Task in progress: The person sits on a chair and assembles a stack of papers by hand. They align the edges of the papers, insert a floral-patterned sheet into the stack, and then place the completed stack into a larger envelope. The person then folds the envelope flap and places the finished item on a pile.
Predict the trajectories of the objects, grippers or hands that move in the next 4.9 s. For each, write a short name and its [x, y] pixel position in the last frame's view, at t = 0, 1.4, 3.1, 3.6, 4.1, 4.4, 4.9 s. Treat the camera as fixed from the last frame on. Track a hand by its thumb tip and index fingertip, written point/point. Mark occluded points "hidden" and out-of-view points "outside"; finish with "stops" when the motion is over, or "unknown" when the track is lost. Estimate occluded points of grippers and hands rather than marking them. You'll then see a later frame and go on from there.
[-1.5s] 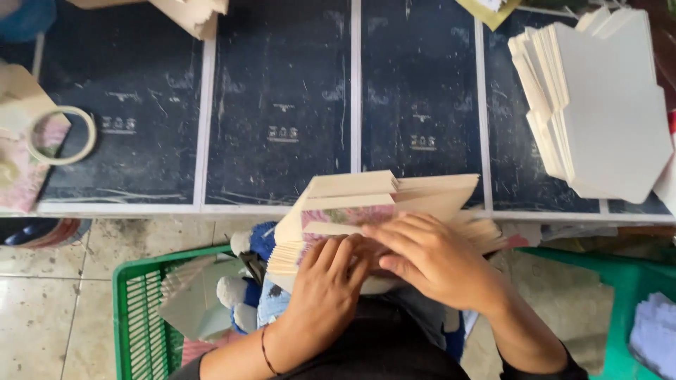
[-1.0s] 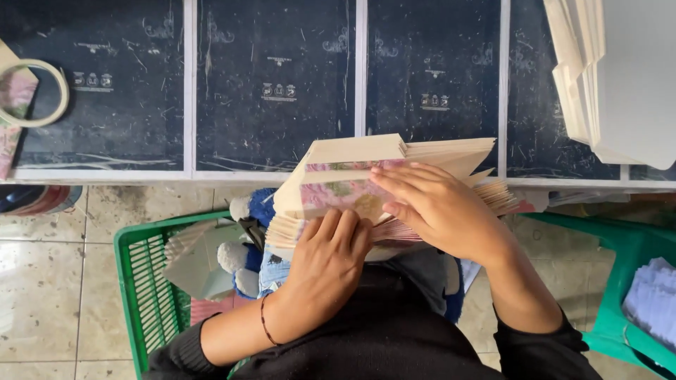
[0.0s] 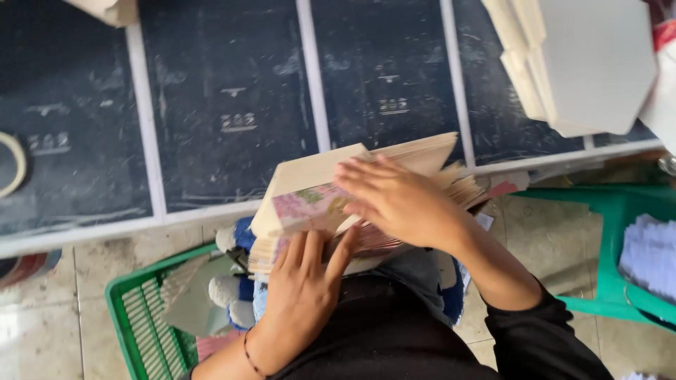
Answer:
stack of floral-printed envelope blanks: [349, 206] [307, 201] [303, 197] [358, 210] [368, 214] [366, 215] [362, 215]
left hand: [340, 250]/[348, 228] [334, 225]/[336, 192] [334, 216]/[332, 204] [345, 266]/[346, 250] [362, 261]/[349, 251] [357, 264]/[351, 251] [346, 268]/[345, 256]
right hand: [347, 212]/[332, 181] [346, 175]/[352, 175] unknown

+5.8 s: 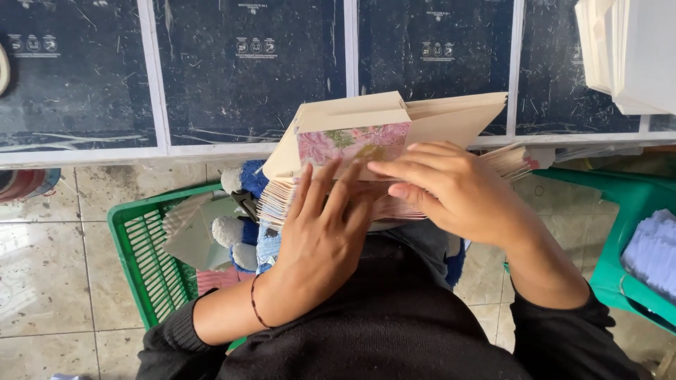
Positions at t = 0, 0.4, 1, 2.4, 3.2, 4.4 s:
stack of floral-printed envelope blanks: [375, 158] [373, 161] [373, 155] [380, 161] [376, 161] [379, 186]
left hand: [367, 209]/[374, 190] [369, 212]/[368, 194] [362, 210]/[359, 195] [367, 208]/[366, 181] [362, 212]/[372, 182] [364, 196]/[362, 181]
right hand: [392, 190]/[374, 164] [390, 191]/[372, 153] [394, 185]/[376, 153] [384, 191]/[369, 139] [382, 165]/[366, 119] [393, 206]/[380, 162]

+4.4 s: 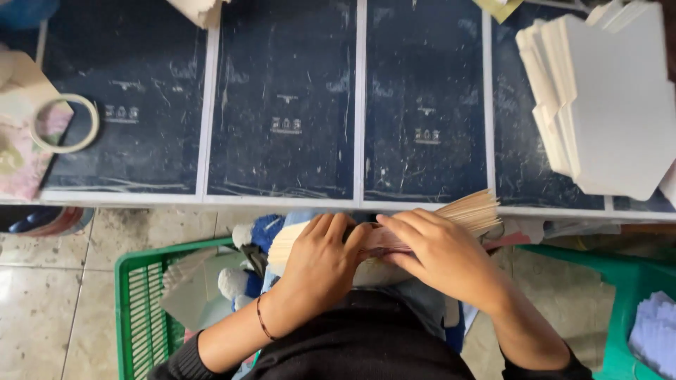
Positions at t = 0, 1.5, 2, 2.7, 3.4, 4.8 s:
stack of floral-printed envelope blanks: [378, 236] [421, 124] [498, 21] [393, 106] [388, 102] [398, 104]
left hand: [365, 244]/[365, 230] [415, 144]/[410, 144] [403, 37]/[395, 1] [344, 74]/[337, 83] [343, 75]/[334, 81] [356, 69]/[350, 67]
right hand: [390, 255]/[380, 217] [454, 155]/[452, 152] [548, 79]/[562, 62] outside [415, 49]/[432, 14] [444, 92]/[442, 93]

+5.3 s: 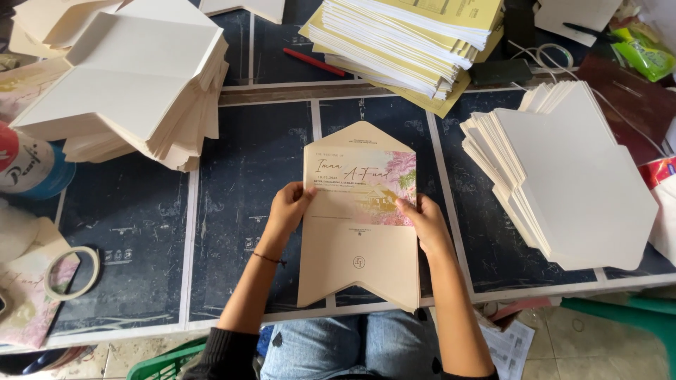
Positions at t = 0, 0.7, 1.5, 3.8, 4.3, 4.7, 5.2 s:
stack of floral-printed envelope blanks: [359, 214] [361, 223] [359, 219] [244, 103] [268, 99] [281, 111] [280, 161]
left hand: [317, 187]/[311, 188] [360, 166]/[352, 132] [322, 186]/[311, 184] [281, 159]/[286, 142] [284, 170]/[274, 131] [294, 149]/[286, 144] [326, 285]/[327, 272]

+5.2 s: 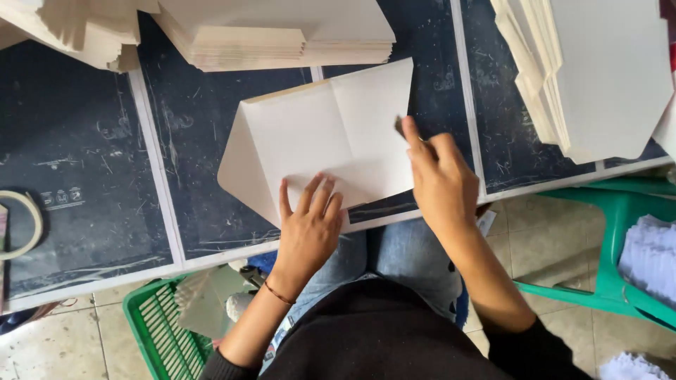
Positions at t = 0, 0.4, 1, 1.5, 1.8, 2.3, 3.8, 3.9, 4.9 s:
single cream envelope: [322, 142] [328, 139] [331, 143] [335, 148] [336, 149] [343, 146] [317, 161] [313, 158] [325, 161]
small cutter knife: [405, 130] [396, 111] [385, 86] [388, 217] [412, 189] [456, 138] [334, 120] [329, 123] outside
white tape backing strip: hidden hidden hidden [417, 196] [493, 150] [446, 133] [370, 111] [367, 114] hidden
left hand: [336, 208]/[336, 195] [352, 199]/[343, 174] [350, 195]/[345, 179] [357, 196]/[347, 176] [323, 212]/[348, 174] [333, 226]/[331, 123] [337, 208]/[327, 129] [311, 198]/[310, 128] [348, 214]/[346, 200]
right hand: [418, 149]/[410, 120] [549, 138]/[597, 73] [400, 104]/[390, 80] [397, 219]/[384, 203] [534, 156]/[528, 131] [455, 142]/[441, 124] [343, 136]/[336, 109] [337, 140]/[330, 112] [549, 56]/[565, 5]

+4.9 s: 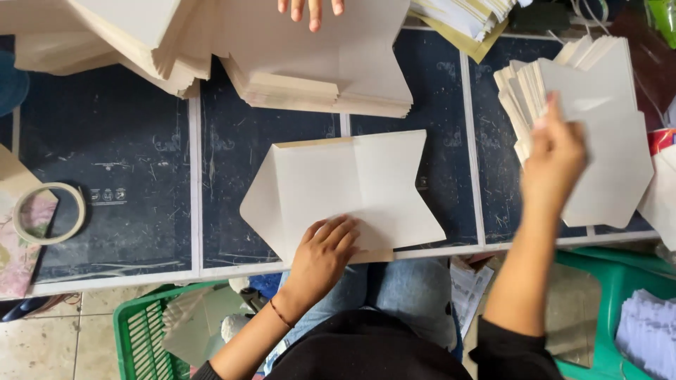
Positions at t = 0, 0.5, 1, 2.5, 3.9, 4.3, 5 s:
single cream envelope: [343, 195] [339, 198] [334, 199] [336, 200] [327, 240] [106, 369] hidden
small cutter knife: [346, 52] outside outside hidden hidden hidden hidden
left hand: [358, 246]/[358, 232] [351, 245]/[357, 209] [346, 265]/[349, 224] [77, 166]/[56, 139] [323, 214]/[288, 178] outside [321, 113]/[322, 74]
right hand: [542, 131]/[554, 94] [345, 1]/outside outside [380, 208]/[394, 198] [378, 206]/[373, 185] [372, 208]/[372, 186] [388, 197]/[386, 175]

